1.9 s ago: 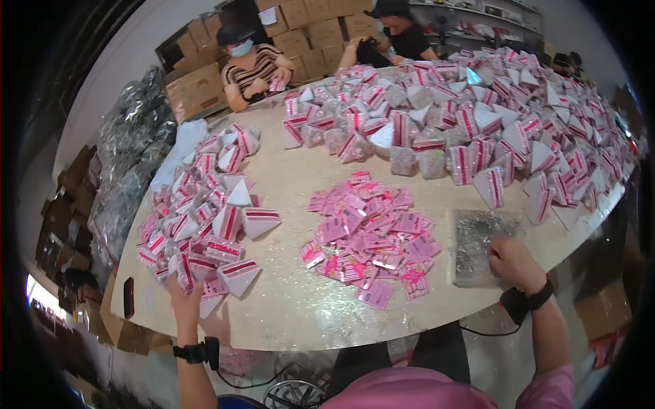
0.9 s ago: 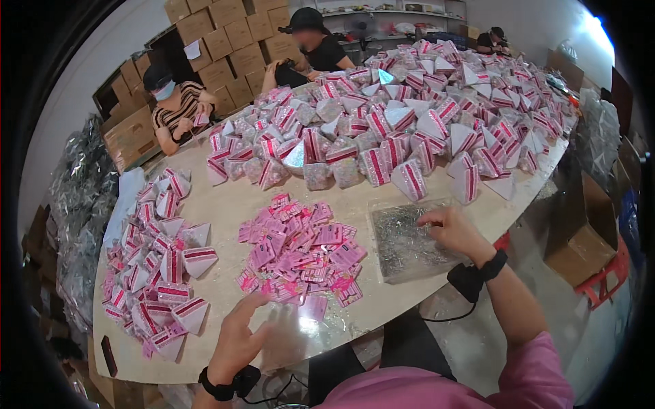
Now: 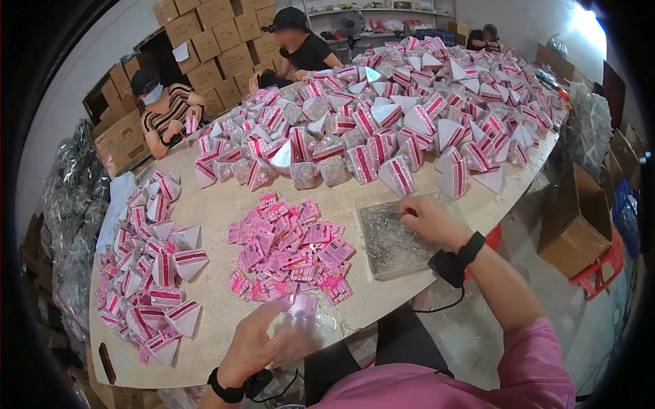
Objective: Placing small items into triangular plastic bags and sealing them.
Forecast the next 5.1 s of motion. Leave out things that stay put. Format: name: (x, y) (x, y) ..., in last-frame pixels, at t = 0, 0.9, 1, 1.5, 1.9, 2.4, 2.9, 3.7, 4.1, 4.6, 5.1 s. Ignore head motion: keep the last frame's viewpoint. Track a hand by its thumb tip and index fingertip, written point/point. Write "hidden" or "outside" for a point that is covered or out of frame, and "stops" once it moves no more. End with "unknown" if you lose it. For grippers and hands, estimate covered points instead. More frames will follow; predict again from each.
pink paper tag: hidden hidden hidden hidden hidden (310, 265) (316, 277) (308, 281) (308, 283) (309, 286) (305, 302)
small metal pin: hidden (410, 205) (407, 207) (412, 239) (381, 270) (343, 261) (322, 264) (312, 269) (309, 271) (305, 273) (300, 278)
left hand: (293, 330)/(286, 307) (306, 333)/(300, 310) (309, 332)/(304, 309) (281, 300)/(277, 291) (324, 261)/(319, 259) (304, 246)/(311, 257) (307, 266)/(319, 268) (300, 274)/(297, 269) (315, 294)/(317, 286) (296, 279)/(292, 276) (296, 286)/(289, 282)
right hand: (407, 218)/(407, 216) (415, 210)/(413, 210) (412, 211)/(408, 212) (415, 230)/(408, 226) (383, 269)/(382, 266) (347, 262)/(349, 257) (328, 266)/(330, 262) (320, 273)/(323, 271) (319, 264)/(321, 265) (313, 272)/(313, 266) (305, 277)/(302, 281)

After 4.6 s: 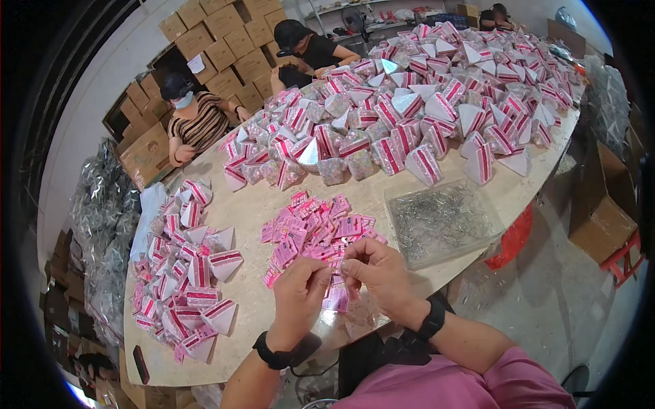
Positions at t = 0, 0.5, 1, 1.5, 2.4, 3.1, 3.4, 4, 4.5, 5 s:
triangular cake-slice pouch with sequins and pink stripes: (309, 155) (309, 155) (309, 155) (309, 155) (309, 155) (308, 153) (306, 152) (308, 158) (254, 251) (288, 296)
pink paper tag: (341, 278) (337, 293) (374, 313) (342, 323) (383, 317) (386, 322) (386, 321) (388, 325) (387, 321) (321, 309)
small metal pin: (337, 266) (331, 271) (328, 290) (323, 283) hidden hidden hidden hidden hidden hidden
left hand: (328, 272)/(324, 269) (328, 278)/(321, 275) (330, 301)/(326, 282) (318, 281)/(315, 289) (316, 176)/(307, 170) (323, 171)/(310, 165) (334, 162)/(322, 157) (298, 152)/(305, 159) (252, 268)/(265, 253) (313, 309)/(278, 289)
right hand: (344, 264)/(344, 259) (337, 269)/(334, 273) (333, 288)/(337, 297) (321, 294)/(314, 278) (354, 286)/(349, 288) (349, 299)/(343, 303) (349, 294)/(347, 299) (349, 299)/(342, 303) (349, 297)/(345, 300) (327, 307)/(320, 296)

